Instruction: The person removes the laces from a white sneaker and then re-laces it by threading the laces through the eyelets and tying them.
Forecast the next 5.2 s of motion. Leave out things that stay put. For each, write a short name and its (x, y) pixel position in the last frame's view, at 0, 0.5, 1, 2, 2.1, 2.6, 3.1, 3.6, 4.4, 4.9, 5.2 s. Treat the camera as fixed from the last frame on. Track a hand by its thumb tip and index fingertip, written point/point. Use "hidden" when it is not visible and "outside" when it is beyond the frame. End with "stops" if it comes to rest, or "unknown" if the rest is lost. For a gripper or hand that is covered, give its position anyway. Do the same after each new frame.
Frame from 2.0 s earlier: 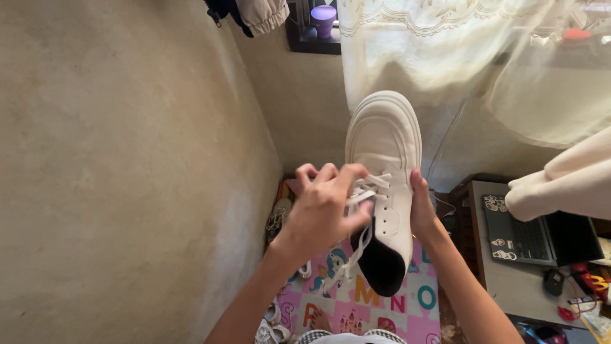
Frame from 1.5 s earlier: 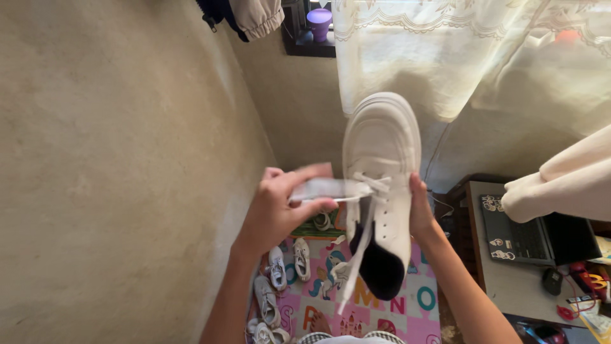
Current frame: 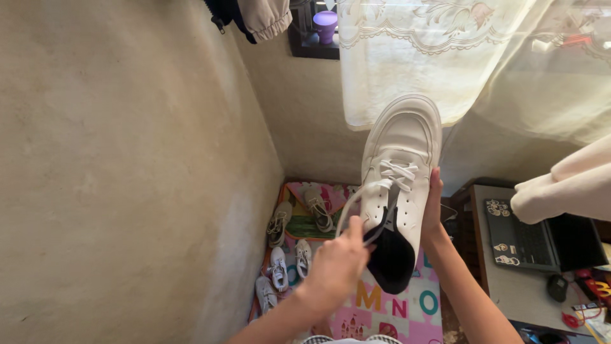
white sneaker with black lining: (399, 187) (424, 179) (428, 176) (403, 182) (402, 182) (395, 182) (393, 182) (394, 177) (384, 177) (381, 176) (378, 178)
white shoelace: (384, 186) (398, 185) (405, 183) (383, 186) (383, 187) (381, 185) (378, 187) (374, 177) (363, 173) (361, 173) (358, 173)
left hand: (367, 243)/(358, 230) (269, 244)/(271, 246) (262, 220)/(260, 218) (362, 206)/(367, 194) (362, 204)/(369, 192) (362, 209)/(373, 192) (383, 226)/(372, 193) (361, 215)/(364, 177) (352, 201)/(352, 197) (354, 197)/(357, 182) (346, 197)/(351, 185)
right hand: (437, 167)/(395, 162) (467, 157)/(419, 148) (470, 157)/(413, 148) (444, 159)/(400, 154) (443, 159)/(395, 158) (434, 162)/(389, 163) (429, 163)/(388, 164) (429, 160)/(389, 157) (421, 160)/(377, 156) (415, 159)/(379, 154) (409, 160)/(372, 160)

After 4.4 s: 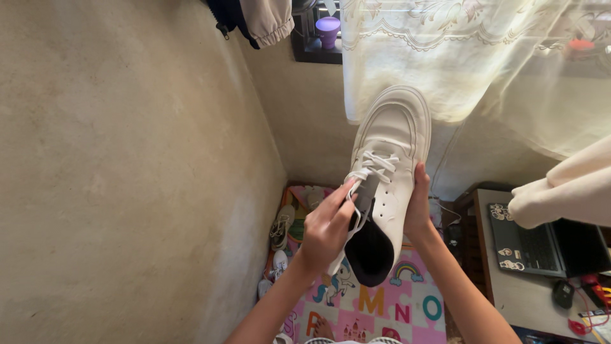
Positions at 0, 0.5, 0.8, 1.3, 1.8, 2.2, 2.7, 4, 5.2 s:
white sneaker with black lining: (386, 180) (383, 179) (379, 181) (374, 178) (388, 181) (383, 184) (400, 176) (447, 174) (375, 186)
white shoelace: (364, 176) (361, 176) (359, 176) (355, 176) (368, 186) (365, 186) hidden (422, 174) (372, 176)
left hand: (353, 203)/(353, 200) (355, 200)/(358, 185) (348, 199)/(352, 188) (345, 255)/(345, 249) (333, 211)/(326, 199) (368, 205)/(352, 203) unknown
right hand: (422, 163)/(379, 159) (417, 162)/(380, 157) (411, 163)/(373, 163) (404, 162)/(361, 165) (422, 162)/(382, 159) (416, 167)/(379, 167) (438, 161)/(399, 153) (493, 156)/(430, 145) (404, 166)/(371, 169)

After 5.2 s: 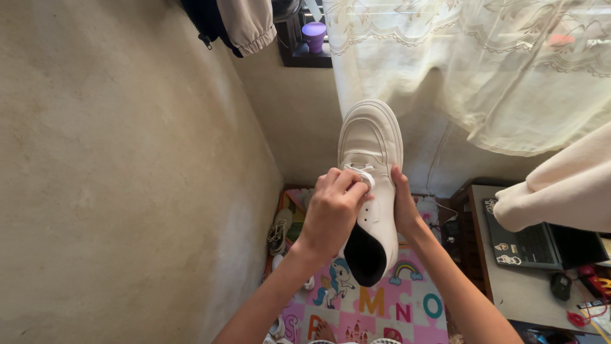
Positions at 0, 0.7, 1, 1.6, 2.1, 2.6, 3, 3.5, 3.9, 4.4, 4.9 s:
white sneaker with black lining: (370, 187) (371, 187) (373, 187) (375, 185) (374, 180) (392, 182) (392, 185) (386, 192) (423, 179) (399, 183) (391, 184)
white shoelace: (364, 178) (363, 182) (361, 178) (364, 175) (368, 171) (383, 195) (379, 185) (374, 193) (412, 199) (390, 195) (381, 184)
left hand: (371, 196)/(367, 189) (373, 203)/(367, 200) (369, 196)/(358, 191) (359, 208)/(360, 194) (368, 200)/(365, 189) (305, 327)/(309, 320) (372, 240)/(366, 223) (378, 240)/(371, 237) (292, 268)/(284, 280) (359, 293)/(367, 299) (376, 231)/(365, 232)
right hand: (398, 166)/(366, 171) (397, 167)/(367, 171) (401, 167)/(369, 170) (405, 163)/(373, 159) (402, 158)/(373, 162) (421, 164)/(385, 161) (423, 168)/(387, 164) (413, 171)/(381, 170) (462, 158)/(402, 154) (432, 161)/(384, 160) (424, 165)/(390, 160)

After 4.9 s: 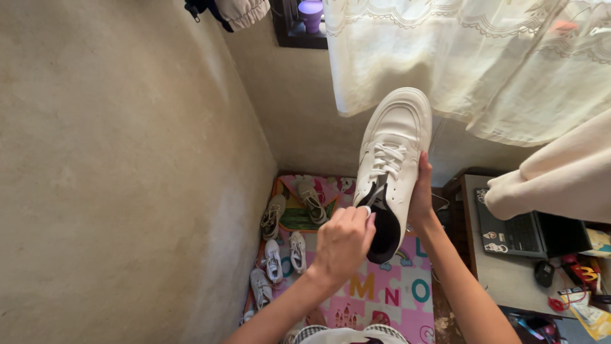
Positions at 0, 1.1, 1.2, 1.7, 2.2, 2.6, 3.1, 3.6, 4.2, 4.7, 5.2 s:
white sneaker with black lining: (391, 170) (386, 176) (386, 175) (381, 176) (380, 176) (379, 176) (387, 169) (385, 171) (394, 159) (393, 163) (395, 170)
white shoelace: (382, 169) (378, 168) (375, 167) (370, 170) (369, 171) (367, 172) (368, 168) (368, 169) (377, 161) (376, 164) (386, 178)
left hand: (375, 216)/(364, 218) (342, 171)/(343, 173) (348, 172)/(347, 172) (358, 180)/(359, 174) (353, 179)/(353, 174) (359, 186)/(347, 177) (360, 200)/(363, 182) (361, 207)/(366, 193) (387, 269)/(379, 261) (369, 202)/(376, 192) (356, 201)/(351, 175)
right hand: (426, 152)/(391, 145) (422, 154)/(382, 147) (421, 153)/(381, 147) (416, 154)/(376, 148) (414, 153)/(374, 148) (413, 154)/(374, 150) (420, 150)/(381, 145) (419, 151)/(382, 146) (432, 144)/(393, 136) (428, 144)/(390, 138) (431, 148)/(390, 142)

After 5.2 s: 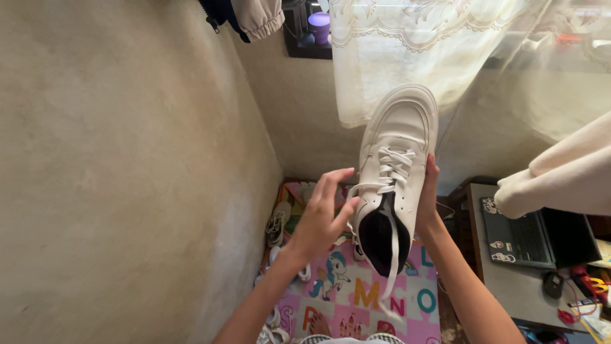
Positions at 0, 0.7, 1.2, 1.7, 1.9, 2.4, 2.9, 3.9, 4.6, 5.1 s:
white sneaker with black lining: (395, 176) (399, 171) (397, 172) (377, 183) (376, 182) (376, 184) (380, 178) (396, 165) (406, 165) (400, 163)
white shoelace: (387, 183) (388, 182) (384, 182) (364, 188) (366, 185) (362, 189) (369, 194) (375, 192) (396, 176) (389, 172)
left hand: (357, 207)/(352, 181) (336, 248)/(332, 250) (301, 274)/(308, 278) (367, 201)/(374, 194) (378, 197)/(379, 191) (372, 212)/(379, 199) (375, 213)/(361, 197) (352, 246)/(352, 234) (269, 258)/(267, 251) (363, 206)/(361, 195)
right hand: (432, 154)/(390, 148) (438, 149)/(388, 147) (435, 147)/(397, 142) (409, 159)/(374, 158) (406, 160)/(369, 162) (406, 160)/(367, 160) (413, 158)/(378, 155) (433, 150)/(394, 142) (446, 146)/(403, 137) (437, 150)/(397, 140)

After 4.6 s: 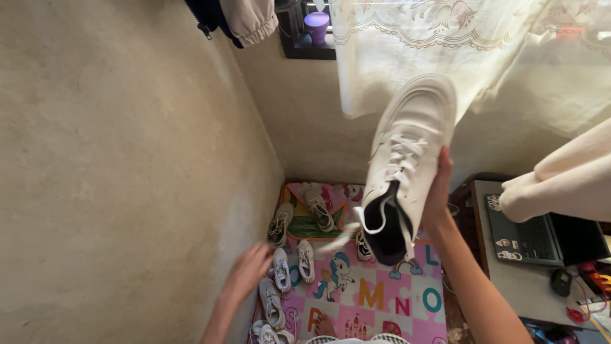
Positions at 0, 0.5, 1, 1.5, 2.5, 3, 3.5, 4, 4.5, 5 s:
white sneaker with black lining: (407, 165) (401, 164) (396, 165) (397, 165) (407, 169) (404, 170) (400, 171) (404, 172) (400, 172) (392, 172)
white shoelace: (396, 177) (389, 173) (386, 185) (385, 190) (381, 191) (383, 194) (380, 195) (375, 200) (374, 203) (374, 194)
left hand: (271, 259)/(269, 253) (364, 207)/(361, 195) (398, 234)/(399, 226) (376, 201)/(388, 210) (290, 200)/(296, 195) (289, 194)/(294, 201) (358, 216)/(352, 202) (316, 207)/(319, 199) (279, 202)/(281, 201) (347, 187)/(341, 175)
right hand: (446, 147)/(403, 138) (438, 150)/(398, 141) (432, 148)/(394, 141) (433, 148)/(394, 140) (447, 153)/(408, 140) (445, 152)/(400, 142) (438, 154)/(393, 146) (443, 153)/(398, 144) (439, 153)/(396, 145) (430, 153)/(392, 146)

